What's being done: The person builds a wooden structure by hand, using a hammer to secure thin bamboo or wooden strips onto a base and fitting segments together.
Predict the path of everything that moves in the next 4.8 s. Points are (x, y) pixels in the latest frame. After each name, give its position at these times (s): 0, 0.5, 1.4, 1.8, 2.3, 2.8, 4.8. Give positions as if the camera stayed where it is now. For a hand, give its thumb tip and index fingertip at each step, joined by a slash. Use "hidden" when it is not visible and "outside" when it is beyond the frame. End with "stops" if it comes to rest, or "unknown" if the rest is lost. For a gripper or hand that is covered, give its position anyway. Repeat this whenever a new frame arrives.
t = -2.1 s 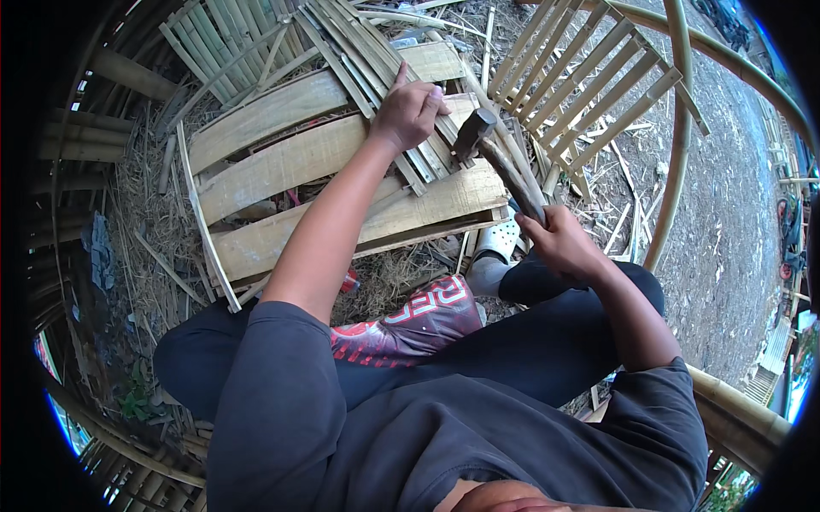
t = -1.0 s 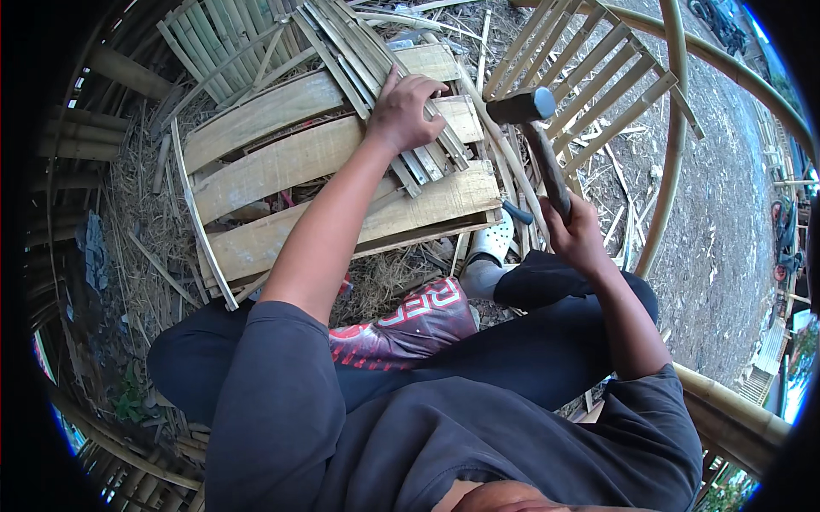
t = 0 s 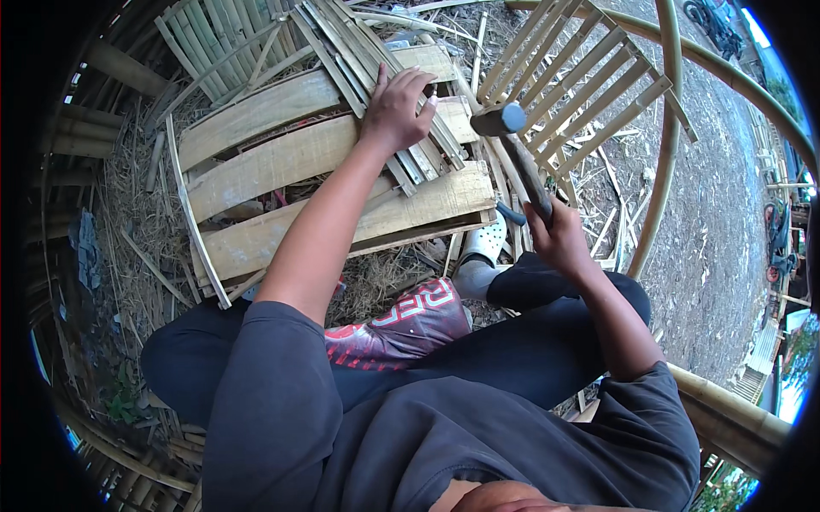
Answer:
hammer with wooden handle: (520, 159) (509, 161) (592, 122) (481, 172) (494, 177) (493, 173) (521, 164)
left hand: (431, 99)/(433, 75) (426, 101)/(431, 72) (410, 85)/(415, 66) (402, 78)/(413, 57) (407, 80)/(415, 60) (388, 79)/(391, 57) (449, 130)/(461, 110)
right hand: (525, 212)/(532, 218) (525, 213)/(534, 219) (567, 188)/(566, 198) (500, 232)/(518, 243) (502, 226)/(517, 246) (494, 223)/(502, 249) (518, 191)/(521, 226)

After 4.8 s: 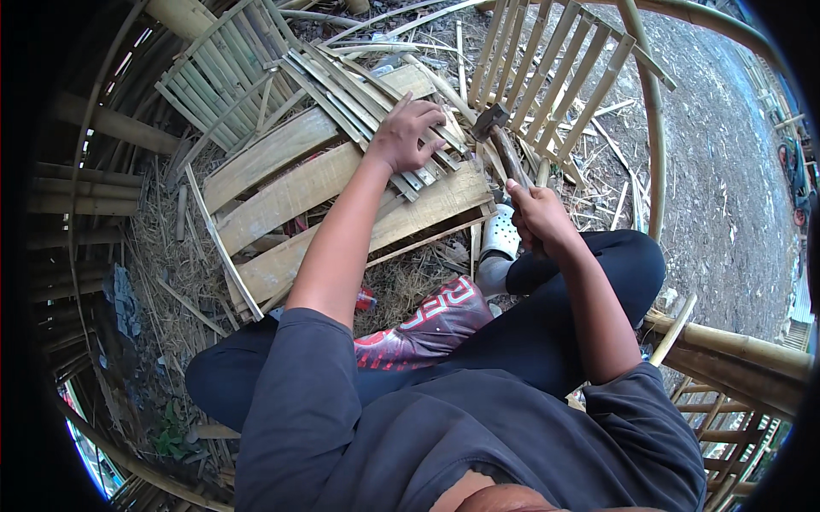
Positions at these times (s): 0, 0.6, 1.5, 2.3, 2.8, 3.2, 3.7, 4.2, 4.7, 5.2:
hammer with wooden handle: (506, 154) (504, 156) (487, 169) (508, 149) (508, 148) (511, 148) (522, 145) (511, 144) (505, 149) (501, 158)
bamboo slat frame with bunched strips: (369, 109) (366, 108) (365, 106) (365, 105) (364, 101) (363, 101) (358, 98) (340, 90) (343, 89) (330, 102)
left hand: (438, 138)/(444, 117) (439, 142)/(433, 137) (436, 137)/(421, 73) (423, 199)/(440, 140) (432, 189)/(441, 140) (421, 174)/(437, 142) (397, 134)/(405, 106) (363, 131)/(364, 99) (355, 117)/(359, 92) (319, 140)/(320, 116)
right hand: (508, 179)/(519, 212) (505, 184)/(514, 213) (499, 211)/(516, 232) (508, 184)/(514, 211) (509, 183)/(516, 211) (513, 182)/(520, 211) (520, 178)/(521, 206) (512, 177)/(517, 206) (506, 181)/(515, 214) (507, 203)/(517, 232)

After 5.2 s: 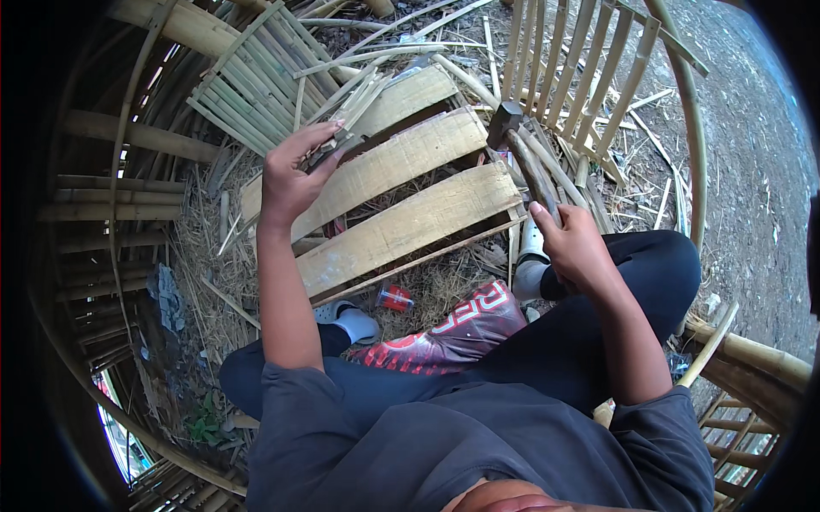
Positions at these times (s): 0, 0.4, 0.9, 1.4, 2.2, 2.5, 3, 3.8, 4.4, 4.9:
hammer with wooden handle: (525, 160) (481, 162) (432, 145) (396, 160) (338, 176) stops
bamboo slat frame with bunched strips: (348, 113) (334, 128) (329, 133) (320, 157) (327, 155) (327, 152) (323, 156) (327, 155) (328, 150) (333, 146)
left hand: (338, 152)/(336, 129) (318, 187)/(308, 162) (309, 198)/(300, 176) (295, 244)/(287, 220) (320, 241)/(295, 227) (324, 241)/(297, 222) (330, 245)/(305, 227) (345, 245)/(320, 228) (353, 234)/(330, 214) (364, 227)/(344, 205)
right hand: (533, 208)/(545, 237) (505, 213)/(528, 238) (462, 181)/(483, 182) (393, 191)/(395, 163) (336, 200)/(318, 189) (339, 204)/(315, 191) (353, 209)/(316, 199) (353, 217)/(330, 204) (365, 207)/(340, 197) (386, 200)/(360, 194)

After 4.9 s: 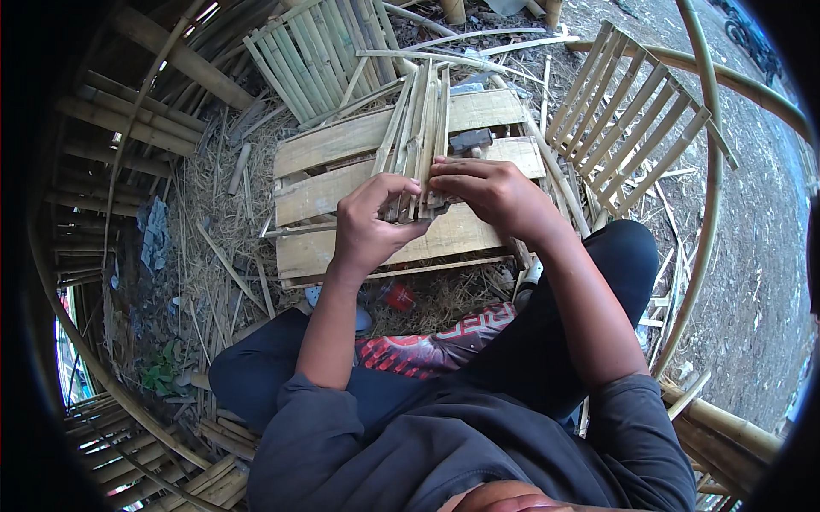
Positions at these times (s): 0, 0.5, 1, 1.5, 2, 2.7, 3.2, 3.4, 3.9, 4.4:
left hand: (422, 217)/(415, 189) (427, 216)/(416, 193) (432, 214)/(438, 191) (430, 213)/(429, 188) (429, 221)/(427, 192) (430, 216)/(432, 188) (440, 225)/(440, 196) (447, 222)/(443, 197) (440, 229)/(439, 199) (437, 231)/(434, 162)
right hand: (458, 198)/(437, 185) (459, 202)/(438, 184) (462, 195)/(447, 180) (449, 212)/(438, 167) (440, 215)/(434, 175) (445, 205)/(438, 169) (454, 209)/(451, 178) (452, 219)/(454, 198) (447, 219)/(451, 207) (446, 196)/(456, 191)

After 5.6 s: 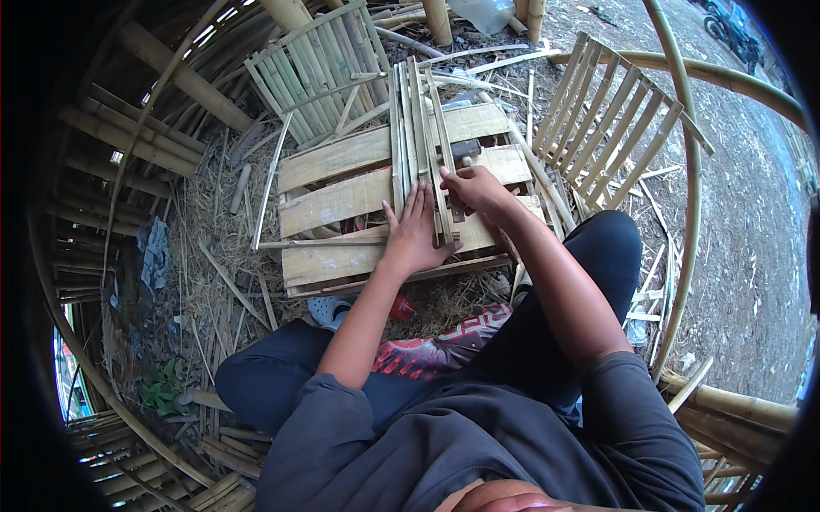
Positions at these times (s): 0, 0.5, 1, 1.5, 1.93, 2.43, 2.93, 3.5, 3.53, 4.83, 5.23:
hammer with wooden handle: (474, 173) (474, 173) (474, 173) (474, 173) (474, 173) (481, 184) (503, 168) (522, 166) (523, 166) (532, 178) (529, 181)
bamboo slat frame with bunched strips: (418, 151) (418, 158) (418, 158) (418, 158) (418, 158) (418, 158) (421, 156) (434, 158) (434, 158) (446, 156) (439, 156)
left hand: (457, 245)/(425, 186) (451, 254)/(431, 191) (449, 262)/(434, 199) (444, 258)/(438, 201) (439, 242)/(434, 198) (428, 226)/(424, 188) (432, 226)/(416, 183) (467, 234)/(479, 202) (467, 236)/(482, 206) (463, 207)/(463, 174) (456, 201)/(449, 168)
right hand: (438, 174)/(446, 190) (478, 157)/(468, 172) (466, 182)/(462, 187) (449, 209)/(462, 216) (441, 210)/(456, 220) (471, 207)/(500, 198) (492, 177)/(507, 199) (502, 177)/(516, 203) (503, 176)/(517, 202) (525, 196)/(540, 206) (523, 198)/(538, 199)

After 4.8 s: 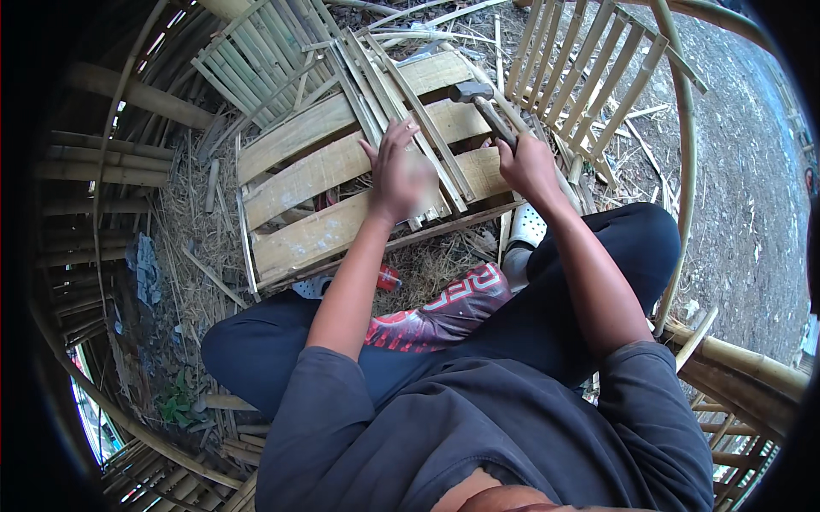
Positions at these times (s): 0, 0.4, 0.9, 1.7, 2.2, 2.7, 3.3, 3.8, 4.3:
hammer with wooden handle: (497, 125) (494, 130) (486, 128) (497, 149) (497, 149) (497, 149) (497, 149) (497, 149) hidden
bamboo slat frame with bunched strips: (400, 115) (396, 116) (395, 117) (396, 122) (387, 117) (421, 117) (451, 95) stops
left hand: (428, 167)/(422, 131) (422, 161)/(408, 127) (423, 161)/(408, 126) (282, 172)/(255, 178) (247, 228)/(250, 242) (234, 217)/(245, 230) (258, 199)/(264, 204) (243, 202)/(251, 207) (287, 181)/(281, 170)
right hand: (497, 145)/(515, 155) (495, 148)/(512, 148) (455, 147)/(477, 147) (435, 172)/(456, 170) (434, 157)/(449, 165) (445, 161)/(454, 169) (464, 185)/(470, 175) (460, 182)/(466, 173) (465, 177)/(472, 169)

